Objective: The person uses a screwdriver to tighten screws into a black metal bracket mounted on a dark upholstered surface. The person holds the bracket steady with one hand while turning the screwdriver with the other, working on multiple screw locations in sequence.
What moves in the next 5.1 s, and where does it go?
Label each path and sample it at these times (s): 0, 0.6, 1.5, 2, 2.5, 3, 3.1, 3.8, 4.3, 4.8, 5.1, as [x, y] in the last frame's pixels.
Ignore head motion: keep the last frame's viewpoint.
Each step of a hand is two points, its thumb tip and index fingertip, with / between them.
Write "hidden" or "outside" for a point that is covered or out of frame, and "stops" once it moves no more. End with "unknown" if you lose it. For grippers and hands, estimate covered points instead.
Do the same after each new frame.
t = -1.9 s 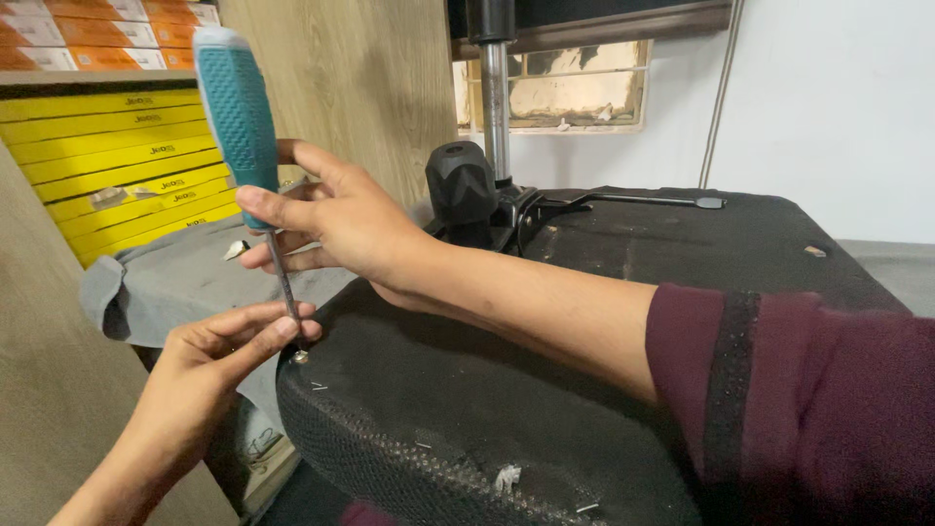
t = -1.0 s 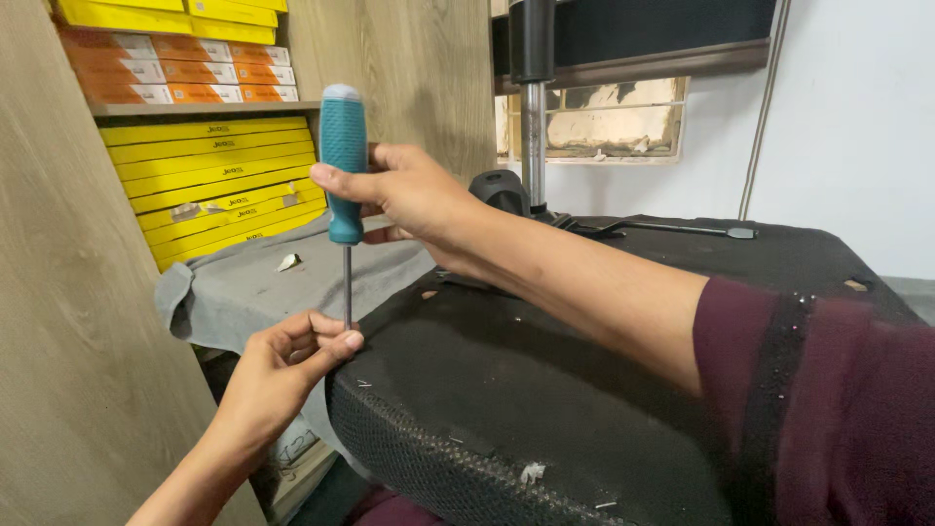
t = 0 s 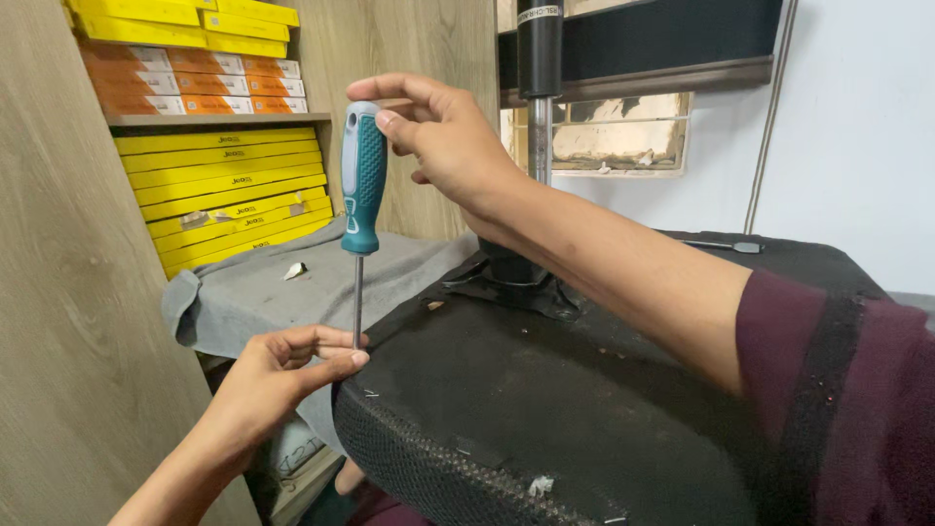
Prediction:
teal and grey screwdriver: [361, 224] [372, 226] [308, 222] [363, 224] [357, 225] [362, 224] [370, 224] [373, 225] [358, 223] stops
left hand: [356, 361]/[364, 351] [360, 356]/[351, 354] [363, 352]/[351, 360] [349, 344]/[364, 335] [361, 352]/[351, 349] [352, 354]/[363, 338] [356, 355]/[361, 342] [364, 352]/[356, 347] [351, 362]/[362, 351] stops
right hand: [374, 119]/[353, 102] [347, 130]/[369, 119] [277, 181]/[273, 102] [349, 140]/[369, 109] [345, 122]/[350, 106] [373, 114]/[360, 105] [364, 114]/[354, 105] [352, 122]/[376, 100] [368, 122]/[345, 92] [359, 119]/[333, 86] [338, 108]/[339, 95]

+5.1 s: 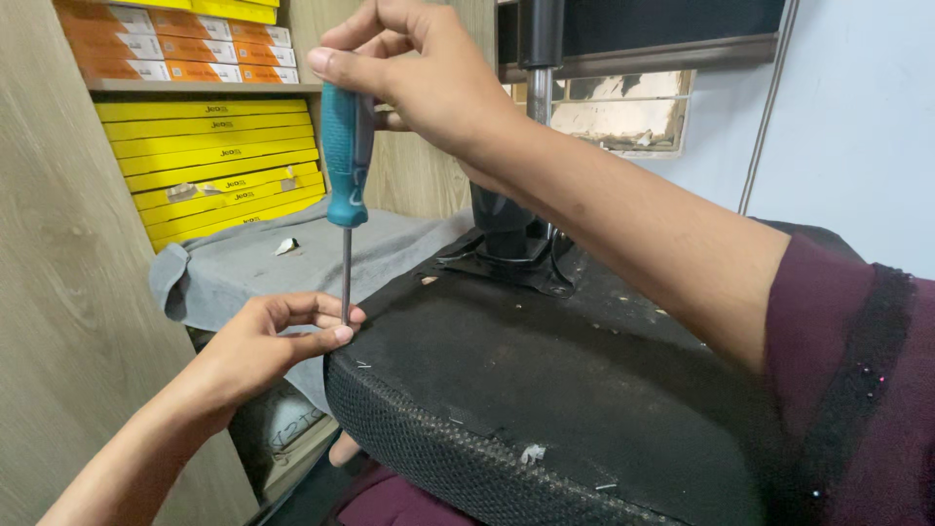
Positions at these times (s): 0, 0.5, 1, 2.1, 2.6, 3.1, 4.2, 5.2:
right hand: [334, 69]/[335, 56] [354, 68]/[344, 61] [345, 80]/[324, 60] [370, 69]/[350, 43] [341, 77]/[333, 59] [346, 64]/[341, 58] [382, 71]/[360, 53] [372, 80]/[342, 54]

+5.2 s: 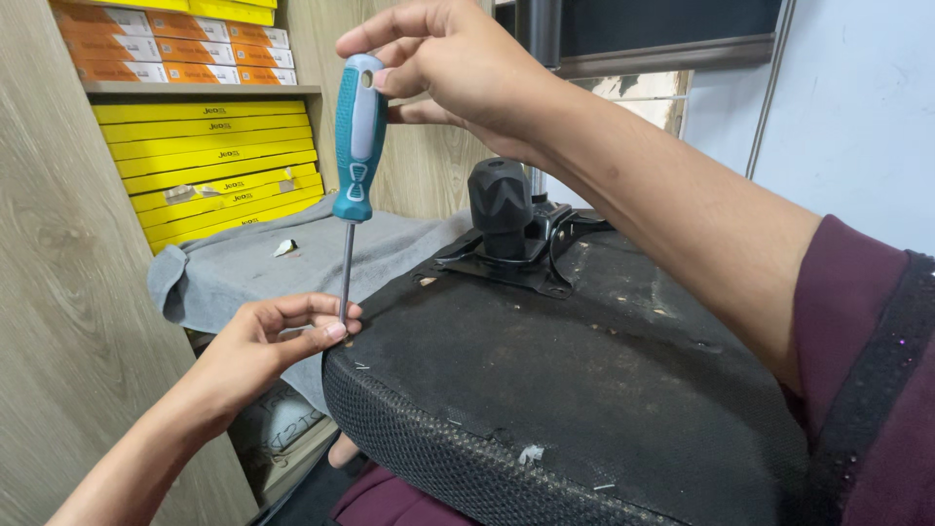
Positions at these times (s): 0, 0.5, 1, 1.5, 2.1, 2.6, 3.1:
right hand: [372, 77]/[342, 51] [358, 86]/[364, 51] [365, 88]/[338, 47] [361, 79]/[348, 50] [359, 95]/[340, 51] [385, 78]/[360, 48] [355, 87]/[351, 61]

